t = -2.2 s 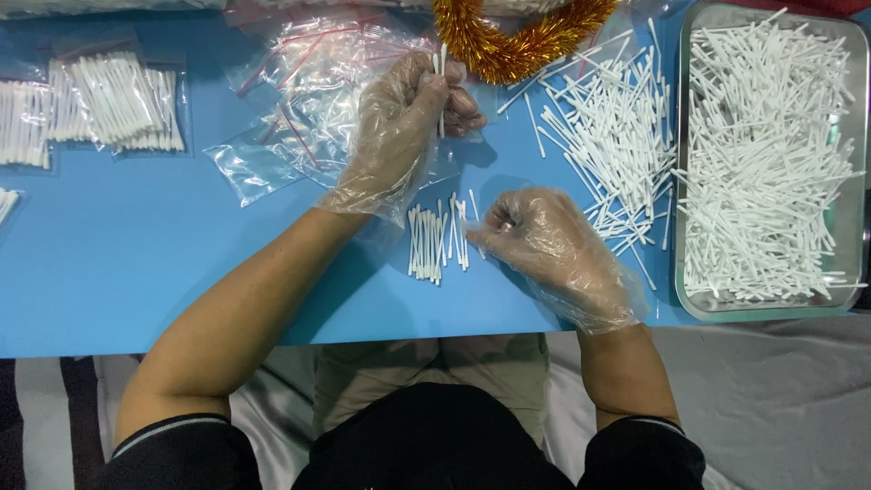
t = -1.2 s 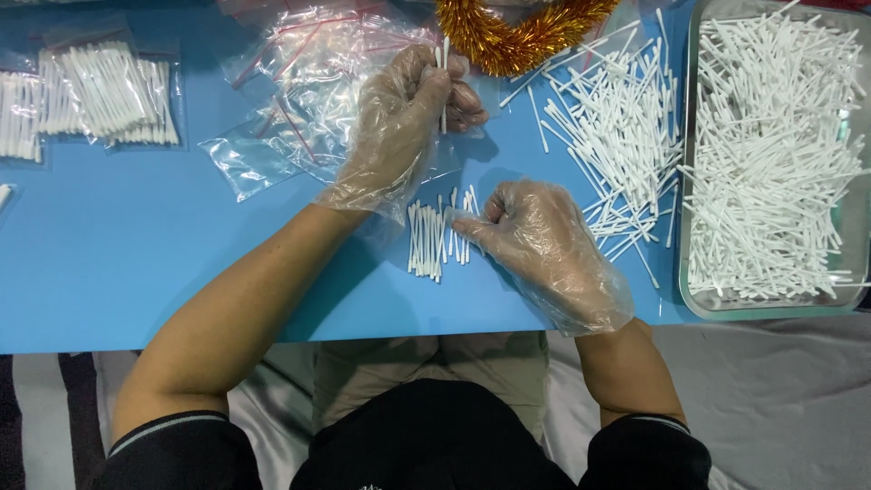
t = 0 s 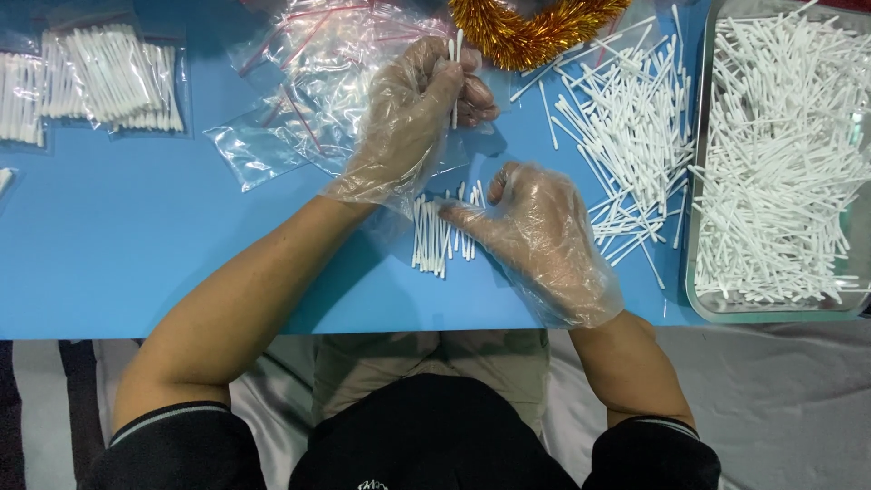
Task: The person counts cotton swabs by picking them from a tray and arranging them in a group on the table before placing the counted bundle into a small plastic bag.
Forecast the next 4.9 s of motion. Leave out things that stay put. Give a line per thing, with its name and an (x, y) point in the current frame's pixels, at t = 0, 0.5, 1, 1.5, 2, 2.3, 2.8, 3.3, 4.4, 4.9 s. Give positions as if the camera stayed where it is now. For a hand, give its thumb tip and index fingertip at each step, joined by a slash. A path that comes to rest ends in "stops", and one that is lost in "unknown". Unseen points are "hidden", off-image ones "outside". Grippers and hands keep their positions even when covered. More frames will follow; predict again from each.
small bunch of cotton swabs: (455, 79) (455, 78) (454, 77) (454, 79) (454, 80) (454, 80) (458, 77) (490, 91) (490, 92) (483, 94)
single cotton swab: (548, 116) (548, 116) (548, 116) (548, 116) (548, 116) (548, 116) (548, 116) (548, 116) (548, 116) (533, 102)
left hand: (460, 68)/(476, 65) (460, 69)/(476, 63) (462, 69)/(476, 61) (458, 70)/(474, 64) (461, 69)/(475, 63) (461, 70)/(475, 64) (463, 71)/(477, 64) (498, 80)/(508, 88) (499, 74)/(512, 84) (492, 76)/(506, 89)
right hand: (445, 213)/(499, 217) (438, 220)/(492, 205) (438, 216)/(488, 186) (432, 215)/(484, 181) (425, 216)/(482, 182) (422, 219)/(479, 184) (451, 185)/(488, 165) (498, 149)/(506, 145) (555, 132)/(562, 140) (548, 130)/(548, 159)

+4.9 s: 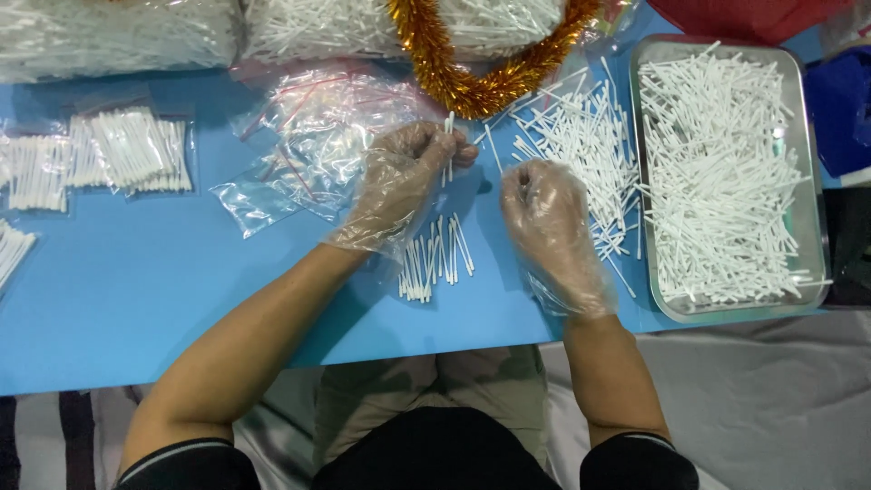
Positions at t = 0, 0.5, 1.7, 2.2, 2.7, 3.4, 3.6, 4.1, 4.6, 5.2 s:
small bunch of cotton swabs: (448, 148) (451, 152) (466, 162) (465, 226) hidden hidden hidden hidden hidden hidden
row of white cotton swabs: (431, 257) (431, 257) (431, 257) (431, 257) (431, 257) (431, 261) (429, 267) (429, 269) (428, 267) (418, 239)
single cotton swab: (494, 150) (477, 157) (473, 164) hidden hidden hidden hidden hidden hidden hidden
left hand: (453, 134)/(468, 142) (467, 139)/(473, 149) (473, 142)/(483, 148) (442, 184)/(442, 166) (401, 276)/(395, 257) (442, 297)/(404, 262) (448, 305)/(407, 263) (444, 302)/(408, 269) (446, 306)/(409, 272) (446, 298)/(408, 262)
right hand: (511, 172)/(515, 196) (493, 178)/(492, 205) (482, 174)/(492, 217) (463, 234)/(475, 257) (478, 243)/(484, 245) (453, 267)/(461, 286) (454, 272)/(456, 289) (464, 287)/(459, 289) (471, 281)/(466, 285) (483, 269)/(472, 270)

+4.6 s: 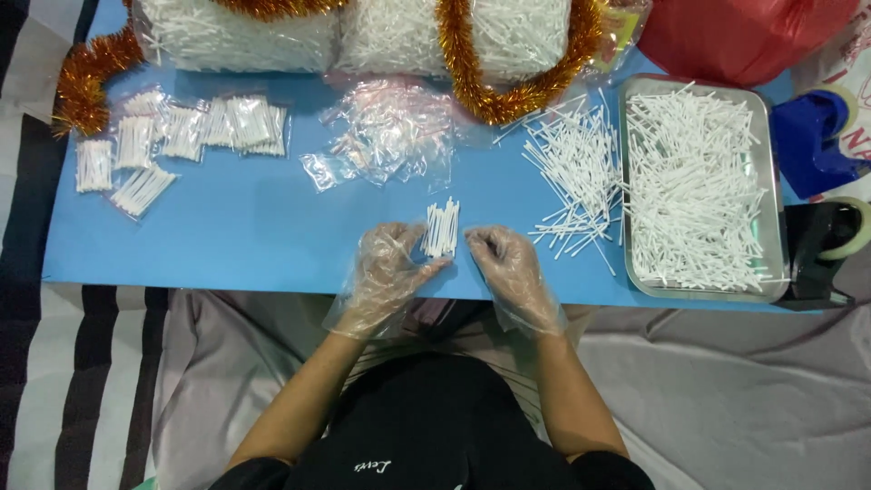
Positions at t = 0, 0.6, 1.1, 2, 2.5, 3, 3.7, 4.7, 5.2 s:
row of white cotton swabs: (441, 229) (435, 210) stops
small clear zip bag: (328, 167) (328, 167) (328, 167) (328, 167) (328, 167) (316, 156) (359, 153) (428, 161) (421, 169)
left hand: (451, 259)/(425, 229) (452, 253)/(426, 222) (452, 258)/(426, 206) (432, 221)/(404, 187) (408, 201)/(400, 185) (329, 172)/(292, 138) (365, 144)/(367, 148) (406, 131)/(435, 106) (372, 145)/(427, 118)
right hand: (472, 241)/(469, 247) (482, 232)/(474, 235) (472, 230)/(469, 230) (423, 150)/(451, 148) (453, 131)/(460, 138) (459, 126)/(470, 115) (409, 176)/(433, 143) (447, 189)/(445, 202) (453, 189)/(452, 203)

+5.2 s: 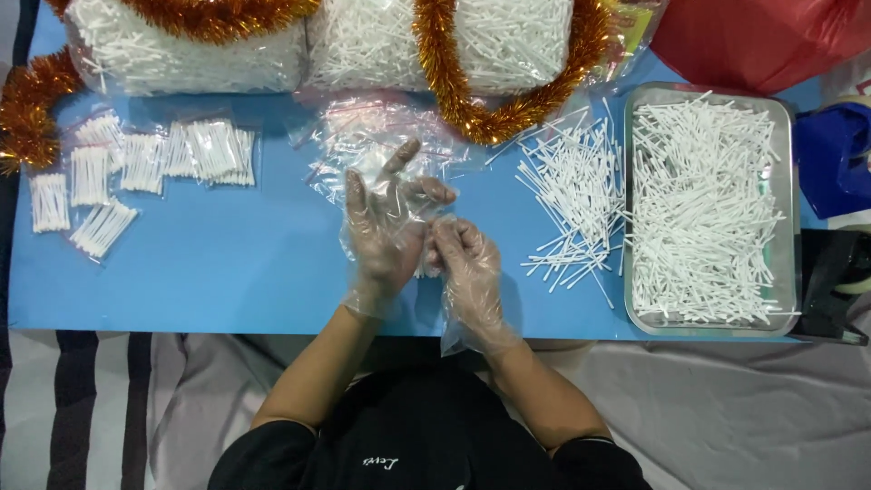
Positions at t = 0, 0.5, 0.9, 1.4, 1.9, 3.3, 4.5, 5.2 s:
small clear zip bag: (401, 208) (407, 217) (418, 221) (434, 228) (425, 225) (381, 195) (401, 200) (394, 189)
bundle of cotton swabs: hidden hidden hidden hidden hidden (424, 227) (426, 206) (422, 199)
left hand: (345, 183)/(406, 148) (376, 208)/(416, 148) (393, 190)/(440, 191) (434, 251)/(424, 166) (445, 269)/(453, 201) (403, 195)/(385, 176) (436, 217)/(413, 170) (436, 199)/(398, 169)
right hand: (438, 224)/(438, 239) (417, 254)/(418, 255) (438, 262)/(426, 208) (438, 285)/(449, 191) (415, 276)/(407, 229) (440, 233)/(434, 228) (437, 204)/(443, 240) (430, 203)/(438, 234)

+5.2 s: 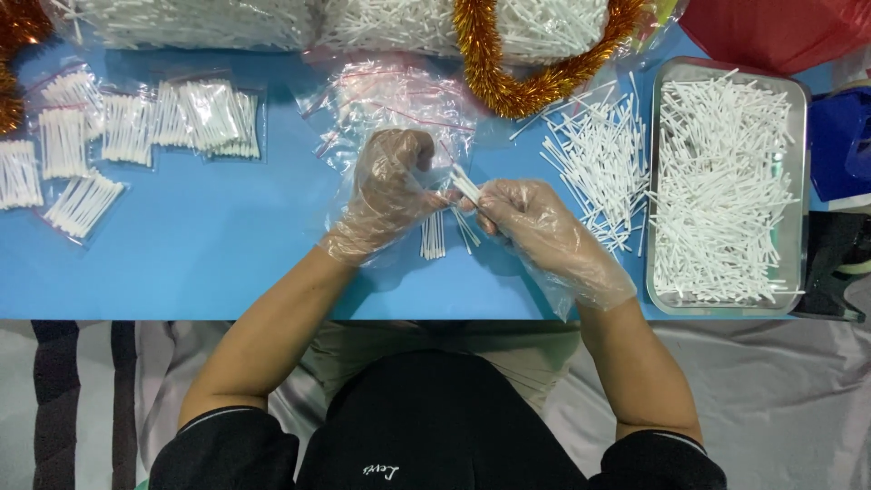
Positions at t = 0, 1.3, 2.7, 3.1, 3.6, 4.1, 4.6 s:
small clear zip bag: (430, 177) (438, 199) (439, 173) (439, 185) (436, 185) (440, 191) (447, 185)
few cotton swabs: (465, 231) (465, 231) (474, 215) (518, 192) (477, 199) (456, 196) hidden
left hand: (472, 188)/(433, 154) (485, 229)/(455, 170) (481, 174)/(436, 171) (492, 193)/(442, 158) (480, 203)/(439, 159) (485, 211)/(448, 166) (484, 195)/(450, 169)
right hand: (477, 195)/(488, 229) (490, 193)/(506, 239) (493, 226)/(492, 229) (524, 207)/(519, 212) (500, 210)/(493, 225) (463, 182)/(462, 189) (566, 192)/(573, 179)

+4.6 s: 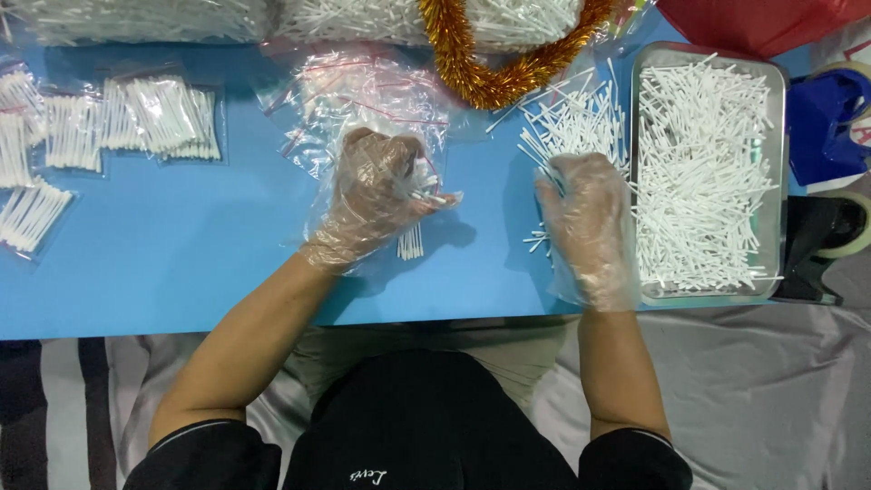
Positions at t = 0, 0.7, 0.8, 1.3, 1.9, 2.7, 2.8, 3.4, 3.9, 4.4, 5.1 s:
row of white cotton swabs: (410, 238) (410, 238) (410, 238) (410, 238) (410, 238) (410, 238) (410, 238) (422, 211) (438, 204) (438, 186) (423, 185)
small clear zip bag: (419, 178) (414, 177) (412, 178) (413, 182) (403, 168) (393, 161) (382, 154) (391, 159) (397, 162) (404, 181) (403, 182)
single cotton swab: hidden (505, 148) (486, 159) (452, 175) (422, 181) hidden hidden hidden hidden hidden hidden
left hand: (459, 187)/(421, 161) (457, 196)/(414, 157) (457, 197)/(415, 155) (452, 198)/(416, 153) (444, 183)/(402, 143) (426, 156)/(392, 146) (411, 134)/(379, 131) (423, 162)/(382, 125) (428, 172)/(394, 133) (449, 202)/(414, 153) (452, 180)/(406, 156)
right hand: (544, 180)/(551, 166) (515, 154)/(504, 159) (500, 162)/(491, 169) (450, 175)/(445, 175) (441, 159)/(433, 153) (443, 182)/(445, 177) (422, 216)/(443, 196) (426, 228)/(439, 224) (444, 209)/(444, 214) (452, 193)/(453, 214) (436, 166)/(445, 200)

